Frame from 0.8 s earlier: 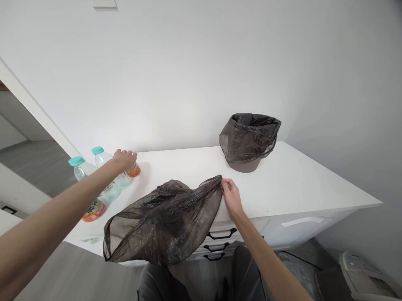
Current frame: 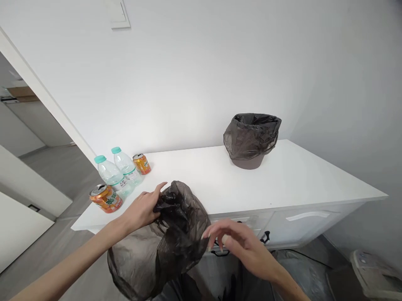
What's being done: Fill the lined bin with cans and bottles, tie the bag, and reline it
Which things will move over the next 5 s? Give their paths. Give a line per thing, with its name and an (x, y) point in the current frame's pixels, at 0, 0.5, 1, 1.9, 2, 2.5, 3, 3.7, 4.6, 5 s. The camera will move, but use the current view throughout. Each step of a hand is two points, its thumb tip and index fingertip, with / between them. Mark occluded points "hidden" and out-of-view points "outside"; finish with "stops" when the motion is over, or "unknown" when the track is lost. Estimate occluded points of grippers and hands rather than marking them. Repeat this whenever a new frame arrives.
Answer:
dark plastic trash bag: (162, 241) (173, 245) (189, 221) (188, 184) (186, 192) (197, 200) (195, 201) (186, 192) (190, 208) (188, 204)
left hand: (158, 213)/(167, 184) (161, 221)/(183, 196) (134, 184)/(136, 178) (177, 146)/(193, 132) (176, 151)/(187, 135) (178, 202)/(179, 187) (160, 227)/(180, 211) (214, 195)/(216, 181) (200, 206)/(206, 196) (190, 218)/(198, 210)
right hand: (221, 235)/(211, 233) (199, 218)/(193, 197) (241, 187)/(229, 186) (227, 201)/(222, 194) (229, 200)/(222, 194) (240, 190)/(240, 181) (236, 216)/(225, 205) (224, 190)/(227, 190) (219, 222)/(220, 234) (189, 175)/(187, 184)

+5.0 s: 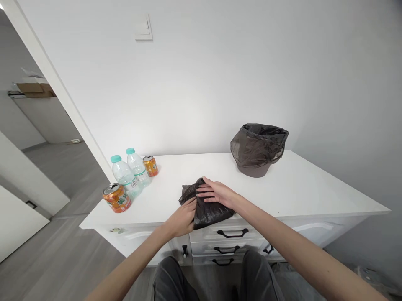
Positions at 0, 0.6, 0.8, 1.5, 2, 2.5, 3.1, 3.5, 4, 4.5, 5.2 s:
dark plastic trash bag: (204, 205) (203, 197) (209, 204) (205, 198) (204, 197) (230, 190) (275, 189) stops
left hand: (201, 220)/(209, 213) (199, 217)/(206, 210) (195, 205)/(198, 207) (202, 203)/(206, 191) (189, 195)/(189, 183) (185, 190)/(182, 186) (189, 195)/(184, 186) (189, 195)/(185, 186) (187, 195)/(185, 188) stops
right hand: (203, 178)/(200, 186) (220, 239)/(207, 205) (221, 208)/(218, 207) (204, 200)/(203, 190) (199, 204)/(202, 190) (216, 196)/(215, 187) (252, 195)/(246, 182) (213, 192)/(213, 183) (213, 192)/(212, 183) stops

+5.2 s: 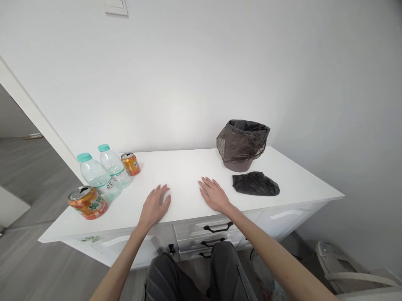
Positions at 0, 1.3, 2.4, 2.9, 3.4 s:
small brown waste bin: (242, 147) (229, 149) (190, 167) (193, 168) (193, 168)
translucent dark bin liner: (243, 141) (228, 143) (188, 163) stops
left hand: (169, 196)/(169, 190) (166, 200)/(169, 194) (167, 200)/(170, 194) (157, 197)/(162, 190) unknown
right hand: (201, 189)/(199, 182) (233, 142)/(237, 135) (214, 169)/(214, 152) (221, 192)/(219, 192) (222, 192)/(220, 192)

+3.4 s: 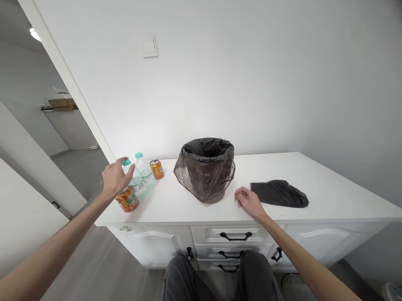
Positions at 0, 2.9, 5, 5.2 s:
orange soda can: (157, 169) hidden (199, 137) (209, 148)
clear bottle with teal cap: (145, 171) (205, 137) (204, 156) (204, 156)

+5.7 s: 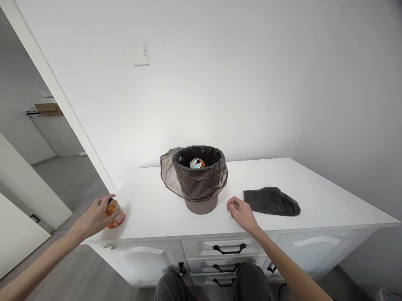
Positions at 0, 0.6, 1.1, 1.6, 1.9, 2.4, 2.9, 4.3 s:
orange soda can: (114, 214) (197, 146) (203, 163) stops
left hand: (122, 207)/(115, 198) (196, 147)/(191, 131) (178, 144)/(175, 135) (161, 204)/(154, 196) (163, 207)/(156, 198) (168, 213)/(160, 202) stops

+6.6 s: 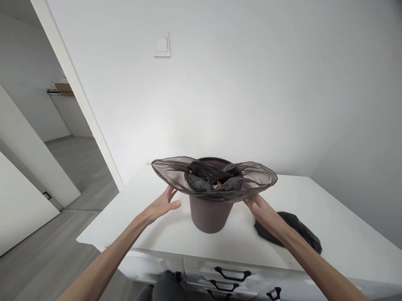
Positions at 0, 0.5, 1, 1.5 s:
translucent dark bin liner: (214, 179) (216, 164) (213, 167) (212, 170)
right hand: (244, 203)/(240, 189) (247, 142)/(237, 144) (214, 152)/(217, 159) (219, 154)/(226, 165)

